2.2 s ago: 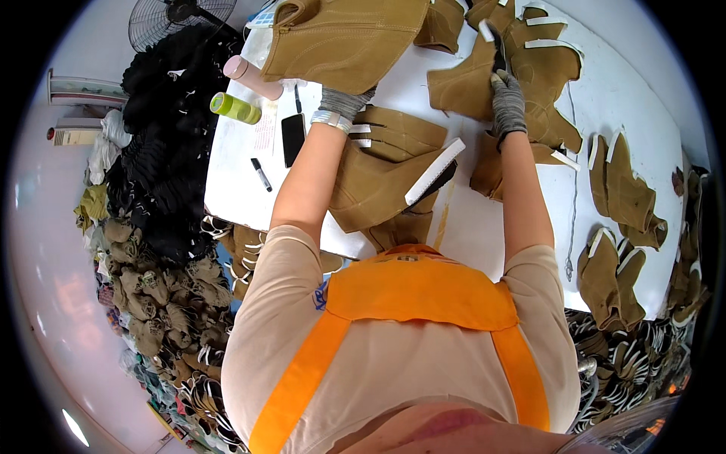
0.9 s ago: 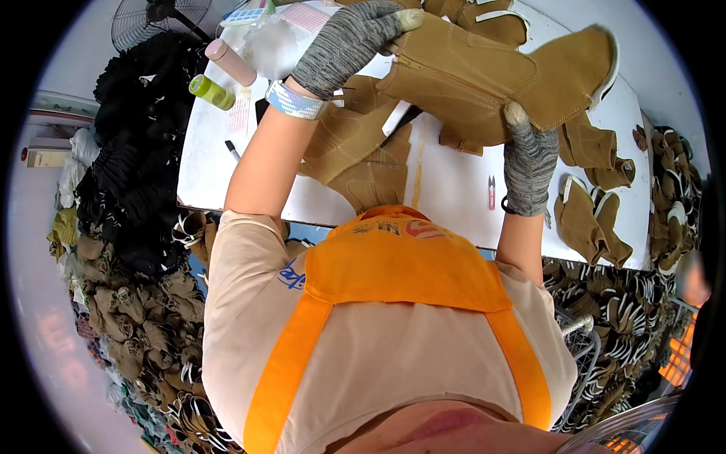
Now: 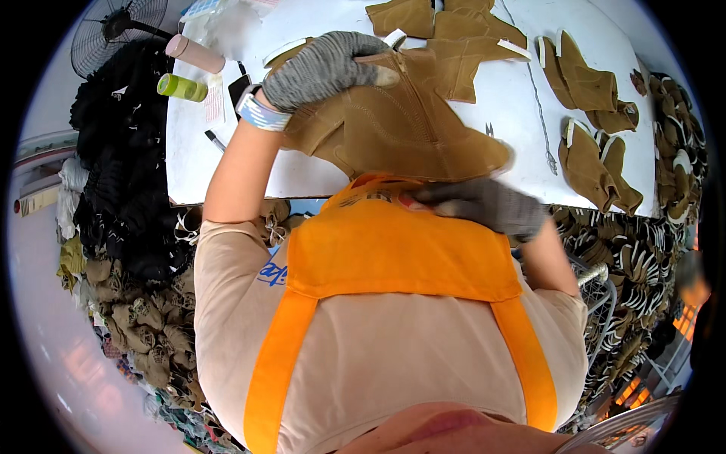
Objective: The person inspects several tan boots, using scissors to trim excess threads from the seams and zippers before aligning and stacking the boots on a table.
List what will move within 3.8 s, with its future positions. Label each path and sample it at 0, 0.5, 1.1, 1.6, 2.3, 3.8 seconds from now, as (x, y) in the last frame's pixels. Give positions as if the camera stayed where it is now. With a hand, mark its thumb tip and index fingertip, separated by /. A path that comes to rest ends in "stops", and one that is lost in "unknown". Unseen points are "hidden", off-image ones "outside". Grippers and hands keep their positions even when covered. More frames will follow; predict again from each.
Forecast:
tan suede boot: (408, 125) (364, 165) (368, 181) (363, 179) (341, 208) (262, 204)
tan suede boot: (312, 125) (312, 125) (312, 125) (312, 125) (312, 125) (342, 81)
left hand: (388, 77)/(383, 51) (339, 115)/(350, 79) (340, 129)/(353, 98) (334, 133)/(345, 102) (330, 167)/(326, 138) (229, 183)/(230, 159)
right hand: (439, 206)/(430, 192) (407, 94)/(391, 74) (373, 113)/(367, 96) (377, 105)/(363, 85) (326, 132)/(306, 117) (427, 42)/(409, 32)

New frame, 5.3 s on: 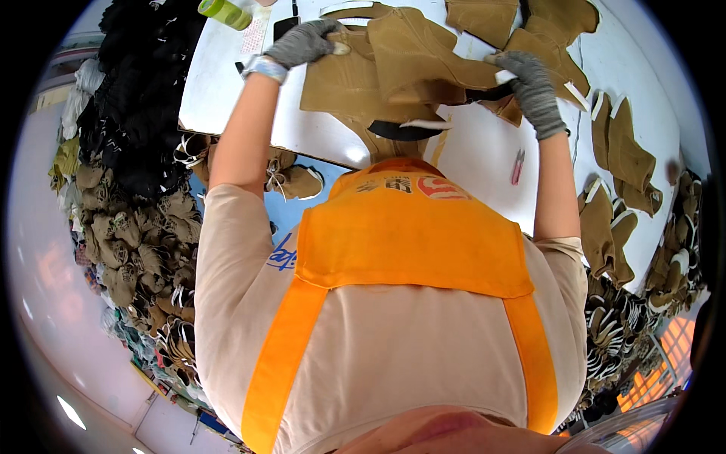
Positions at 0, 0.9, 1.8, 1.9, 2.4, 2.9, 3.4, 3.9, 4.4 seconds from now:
tan suede boot: (346, 89) (337, 73) stops
tan suede boot: (420, 59) (419, 56) (415, 42) (418, 49) (429, 54) stops
gray knit work glove: hidden hidden hidden hidden (476, 159) (507, 164) (503, 169) (420, 114) (509, 156)
left hand: (341, 48)/(339, 30) (405, 119)/(407, 85) (424, 97)/(420, 65) (425, 99)/(416, 69) (375, 44)/(399, 62) (477, 105)/(481, 98) (463, 92)/(468, 82) outside/(328, 2) (504, 165)/(513, 128)
right hand: (513, 78)/(498, 56) (420, 115)/(412, 95) (426, 69)/(433, 47) (438, 81)/(432, 51) (470, 160)/(414, 122) (551, 150)/(505, 101) (538, 158)/(474, 95) (456, 181)/(443, 155) (508, 156)/(515, 146)

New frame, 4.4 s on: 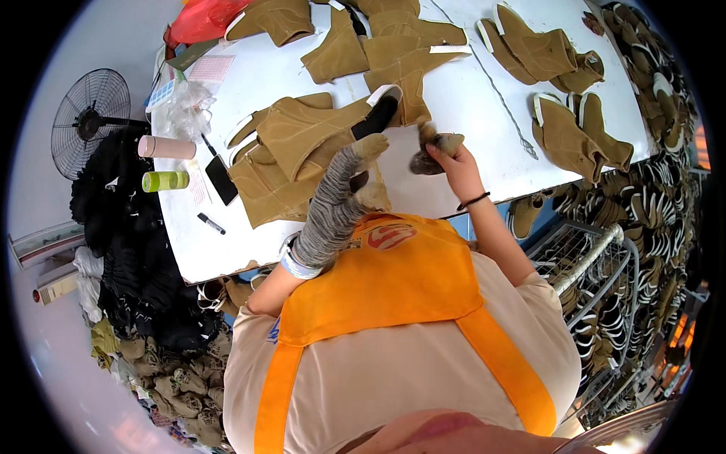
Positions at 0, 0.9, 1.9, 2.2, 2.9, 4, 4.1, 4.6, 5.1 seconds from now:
tan suede boot: (337, 53) (337, 53) (337, 53) (337, 53) (337, 53) (228, 62) (254, 57) (222, 114) hidden
tan suede boot: (388, 11) (388, 11) (287, 13) (226, 56) (151, 175) hidden hidden hidden hidden
tan suede boot: hidden hidden hidden hidden (315, 40) (306, 79) stops
left hand: (383, 187)/(378, 147) (317, 191)/(340, 177) (234, 191)/(247, 178) (190, 95)/(195, 76) (154, 158)/(157, 136) (199, 159)/(209, 147) (219, 192)/(226, 185) (246, 186)/(213, 198) (217, 191)/(229, 189)
right hand: (429, 155)/(432, 140) (328, 32)/(334, 20) (320, 0)/outside (301, 23)/(290, 27) (358, 26)/(353, 17) (232, 45)/(232, 39) (260, 50)/(261, 42) (311, 69)/(306, 55) (349, 175)/(342, 158)

